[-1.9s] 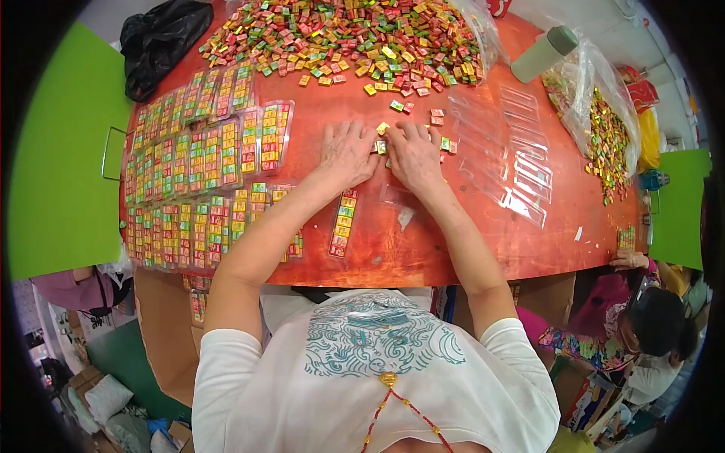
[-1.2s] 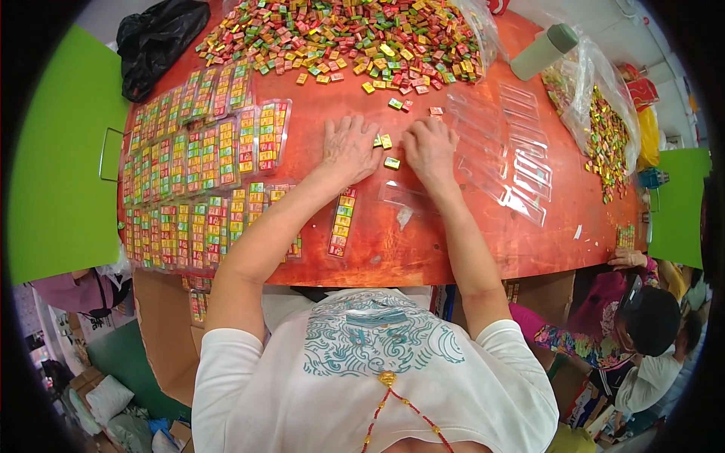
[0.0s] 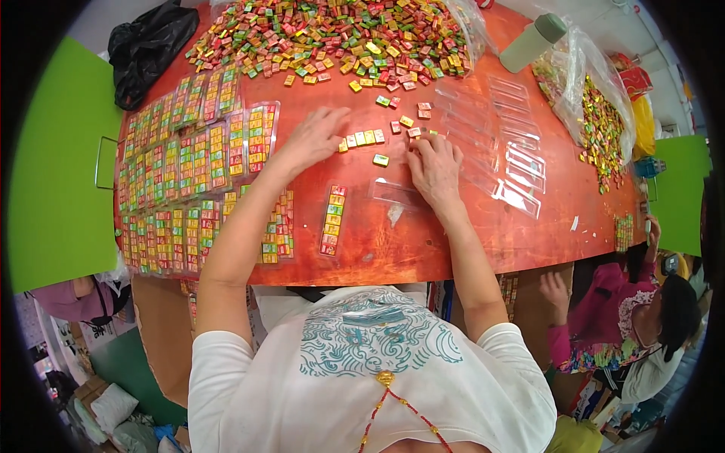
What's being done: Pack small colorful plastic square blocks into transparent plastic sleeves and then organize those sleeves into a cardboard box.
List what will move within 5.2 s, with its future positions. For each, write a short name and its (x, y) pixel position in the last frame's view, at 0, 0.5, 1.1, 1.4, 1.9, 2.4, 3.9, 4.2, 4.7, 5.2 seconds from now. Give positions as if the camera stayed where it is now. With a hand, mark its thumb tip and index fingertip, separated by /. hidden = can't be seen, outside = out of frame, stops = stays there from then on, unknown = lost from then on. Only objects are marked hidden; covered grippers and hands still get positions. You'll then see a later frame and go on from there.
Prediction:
transparent plastic sleeve: (400, 193) (398, 196) (388, 196) (387, 195) (387, 195) (387, 195) (402, 211) (402, 210) (400, 205) (401, 204)
row of small colorful blocks: (360, 139) (358, 139) (365, 137) (365, 139) (361, 139) (378, 160) (402, 211) (402, 213) (401, 207) (401, 207)
left hand: (338, 136)/(346, 108) (333, 152)/(335, 122) (343, 146)/(344, 133) (343, 151)/(345, 131) (346, 148)/(351, 131) (366, 166)/(366, 154) (394, 232)/(395, 204) (385, 235)/(395, 206) (393, 230)/(398, 218) (396, 238)/(400, 219)
right hand: (411, 154)/(414, 143) (401, 196)/(403, 183) (387, 184)/(385, 174) (398, 150)/(395, 141) (374, 141)/(375, 134) (395, 167)/(393, 153) (423, 211)/(409, 191) (426, 206)/(416, 185) (420, 200)/(415, 190) (416, 199)/(417, 191)

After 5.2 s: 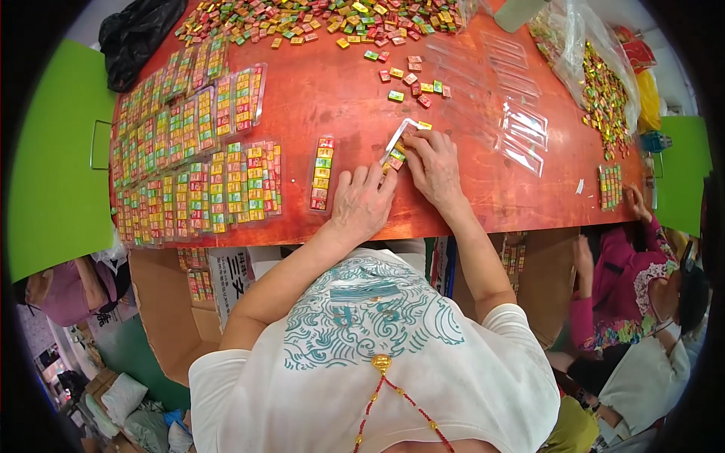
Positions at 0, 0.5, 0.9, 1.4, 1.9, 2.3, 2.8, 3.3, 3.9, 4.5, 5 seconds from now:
small green block: (395, 96) (395, 96) (395, 96) (395, 96) (395, 96) (395, 96) (395, 96) (395, 96) (395, 96) (406, 116) hidden
left hand: (389, 192)/(392, 172) (387, 195)/(391, 172) (380, 202)/(386, 182) (377, 205)/(382, 183) (379, 205)/(380, 185) (382, 204)/(382, 183) (380, 206)/(384, 180) (401, 200)/(404, 159) (395, 208)/(393, 168) (394, 203)/(395, 171) (394, 203)/(398, 171)
right hand: (408, 152)/(409, 143) (411, 144)/(413, 137) (404, 163)/(405, 154) (400, 173)/(396, 160) (415, 141)/(420, 124) (407, 143)/(412, 129) (402, 167)/(404, 153) (426, 142)/(429, 125) (424, 120)/(426, 109) (410, 123)/(415, 114) (407, 140)/(408, 132)

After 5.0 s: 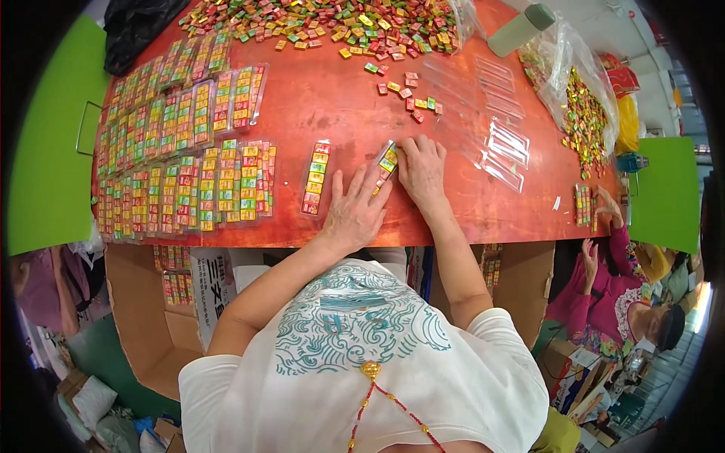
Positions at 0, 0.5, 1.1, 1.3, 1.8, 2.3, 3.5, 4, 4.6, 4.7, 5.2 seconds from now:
transparent plastic sleeve: (382, 174) (381, 174) (382, 183) (381, 181) (378, 176) (364, 169) (317, 175) stops
transparent plastic sleeve: hidden hidden hidden hidden hidden hidden hidden (443, 129) (436, 127) (435, 130) (456, 162)
row of small colorful blocks: (383, 173) (384, 169) (382, 187) (381, 184) (378, 169) (361, 157) (317, 175) stops
small green block: hidden hidden (354, 209) (354, 209) (354, 209) (354, 209) (368, 191) (348, 119) stops
left hand: (381, 212)/(388, 181) (384, 212)/(393, 187) (422, 445)/outside outside (402, 323)/(430, 313) (350, 256)/(359, 237) (368, 240)/(374, 220) (359, 250)/(369, 229) (352, 237)/(362, 216) (350, 208)/(360, 185) (393, 143)/(408, 116)
right hand: (397, 152)/(399, 144) (399, 147)/(400, 142) (396, 151)/(400, 147) (394, 149)/(398, 147) (376, 173)/(391, 143) (364, 158)/(362, 126) (373, 186)/(376, 156) (392, 109)/(411, 87) (405, 116)/(415, 98) (415, 132)/(420, 115) (433, 160)/(443, 142)

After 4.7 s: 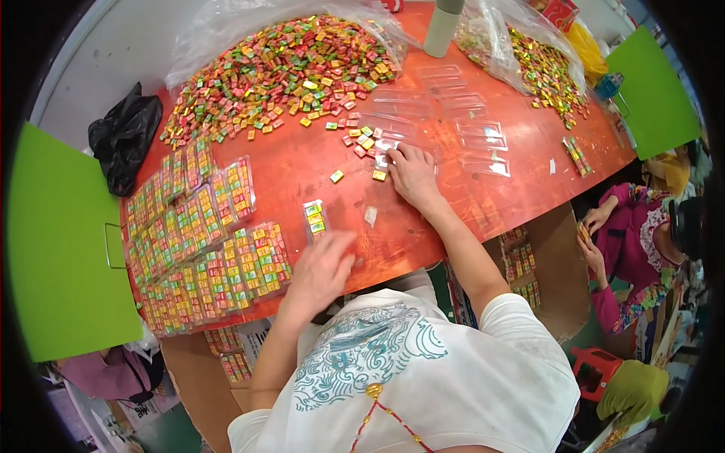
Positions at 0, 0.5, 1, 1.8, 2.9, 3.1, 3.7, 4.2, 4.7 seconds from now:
transparent plastic sleeve: (408, 156) (437, 176) (359, 172) (352, 183) stops
left hand: (352, 256)/(353, 234) (377, 184)/(380, 155) (308, 146)/(309, 130) (302, 153)/(295, 137) (297, 156)/(292, 149) (298, 159)/(291, 150) (329, 179)/(323, 163) (312, 170)/(308, 158) (279, 143)/(280, 131)
right hand: (391, 166)/(390, 149) (417, 184)/(418, 164) (351, 191)/(338, 175) (334, 141)/(334, 129) (326, 149)/(326, 143) (332, 150)/(330, 142) (336, 162)/(342, 155) (323, 163)/(332, 158) (333, 160)/(340, 157)

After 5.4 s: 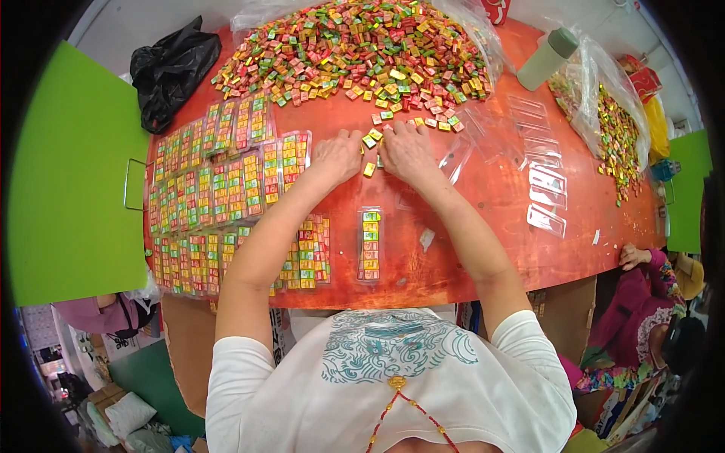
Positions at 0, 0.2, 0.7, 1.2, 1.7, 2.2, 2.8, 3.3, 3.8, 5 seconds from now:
transparent plastic sleeve: (424, 202) (424, 202) (424, 202) (424, 202) (424, 202) (424, 202) (424, 202) (424, 202) (417, 198) (393, 198)
transparent plastic sleeve: (455, 161) (455, 161) (455, 161) (455, 161) (455, 161) (455, 161) (455, 161) (455, 161) (440, 171) (473, 164)
left hand: (358, 151)/(350, 140) (354, 159)/(347, 149) (363, 151)/(356, 135) (341, 156)/(336, 145) (370, 180)/(359, 160) (360, 176)/(358, 151) (364, 169)/(369, 148) (360, 166)/(377, 148) (361, 170)/(370, 152) (362, 168)/(366, 158)
right hand: (382, 145)/(390, 138) (401, 146)/(406, 140) (394, 155)/(398, 144) (393, 141)/(395, 133) (404, 166)/(408, 153) (406, 175)/(404, 154) (395, 166)/(390, 148) (397, 171)/(395, 148) (411, 200)/(410, 187) (393, 167)/(390, 149)

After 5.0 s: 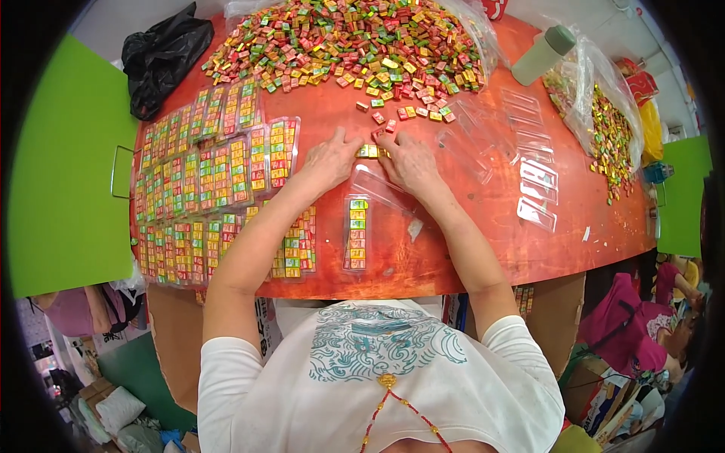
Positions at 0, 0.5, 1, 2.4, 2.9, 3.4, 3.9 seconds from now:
transparent plastic sleeve: (383, 188) (383, 188) (393, 206) (392, 179) (376, 177) stops
row of small yellow and green blocks: (369, 151) (370, 151) (388, 192) (397, 177) (373, 172) stops
left hand: (352, 156)/(356, 146) (354, 154)/(359, 142) (375, 188)/(389, 173) (376, 170)/(376, 163) (356, 169)/(359, 152) (363, 173)/(359, 161) (361, 175)/(359, 157)
right hand: (383, 157)/(382, 138) (382, 157)/(386, 147) (402, 203)/(406, 189) (414, 183)/(419, 171) (390, 178)/(389, 161) (387, 176)/(391, 171) (382, 173)/(383, 163)

